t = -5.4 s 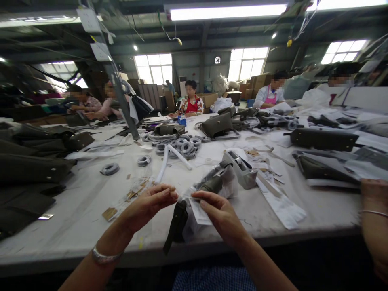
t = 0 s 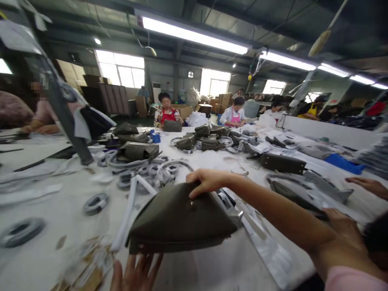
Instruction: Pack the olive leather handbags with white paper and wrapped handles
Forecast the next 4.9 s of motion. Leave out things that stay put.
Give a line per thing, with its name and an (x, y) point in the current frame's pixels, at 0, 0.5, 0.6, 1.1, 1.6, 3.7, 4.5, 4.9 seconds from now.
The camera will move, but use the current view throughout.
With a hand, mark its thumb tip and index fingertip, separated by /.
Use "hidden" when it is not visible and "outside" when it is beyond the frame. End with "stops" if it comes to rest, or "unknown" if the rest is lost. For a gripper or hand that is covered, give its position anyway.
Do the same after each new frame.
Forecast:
olive leather handbag with gold clasp: (181, 218) outside outside outside (185, 272) (179, 283) (179, 283) (181, 280)
thin white paper sheet: hidden hidden hidden hidden hidden (199, 173) (204, 279) (189, 260)
left hand: (114, 267)/(140, 245) outside outside outside/(182, 287) outside outside outside outside
right hand: (192, 199)/(191, 196) outside/(197, 259) outside/(201, 266) outside/(193, 278) outside/(192, 277) (196, 170)/(193, 170) outside/(208, 279) (225, 256)/(199, 234)

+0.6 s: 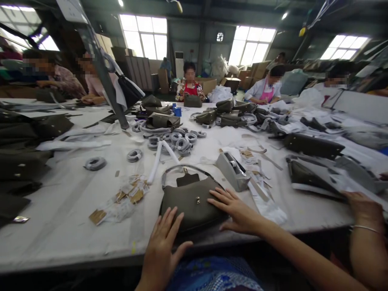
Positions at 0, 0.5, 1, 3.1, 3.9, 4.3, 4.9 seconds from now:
olive leather handbag with gold clasp: (192, 206) (194, 205) (196, 199) (191, 204) stops
thin white paper sheet: hidden hidden hidden (214, 140) (208, 208) (200, 192) (193, 200)
left hand: (184, 236)/(181, 214) (182, 228)/(193, 207) (194, 238)/(203, 218) (193, 220)/(201, 214) (195, 232)/(197, 218) (196, 230)/(201, 215) (194, 234)/(199, 218)
right hand: (219, 225)/(207, 199) (213, 225)/(201, 204) (206, 223)/(200, 206) (212, 137)/(209, 138) (229, 229)/(212, 208) (227, 196)/(209, 177) (210, 216)/(190, 203)

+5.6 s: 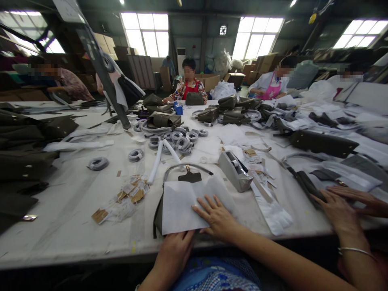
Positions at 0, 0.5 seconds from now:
left hand: (191, 240)/(198, 225) (192, 210)/(195, 198)
right hand: (199, 234)/(193, 207) (199, 217)/(194, 199)

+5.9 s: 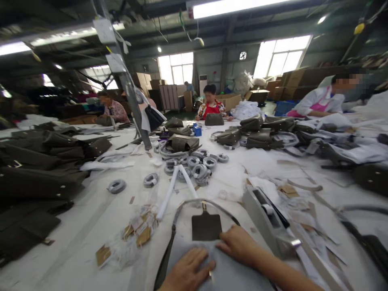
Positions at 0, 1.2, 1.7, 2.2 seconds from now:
olive leather handbag with gold clasp: (209, 257) (205, 277) stops
thin white paper sheet: (209, 265) outside stops
left hand: outside/(216, 268) outside/(219, 279) unknown
right hand: (218, 247)/(224, 246) (222, 278)/(208, 272) unknown

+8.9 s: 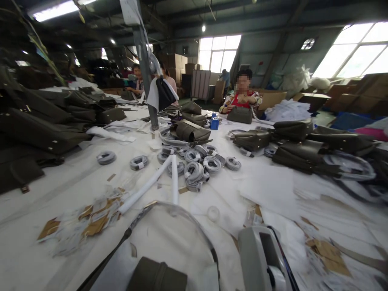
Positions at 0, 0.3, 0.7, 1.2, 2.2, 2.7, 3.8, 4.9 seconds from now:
olive leather handbag with gold clasp: (155, 283) (155, 283) (155, 283) (155, 283) (155, 283) (155, 283) outside outside
white foam handle sleeve: (175, 179) (175, 179) (175, 179) (175, 179) (175, 179) (175, 179) (175, 179) (174, 167)

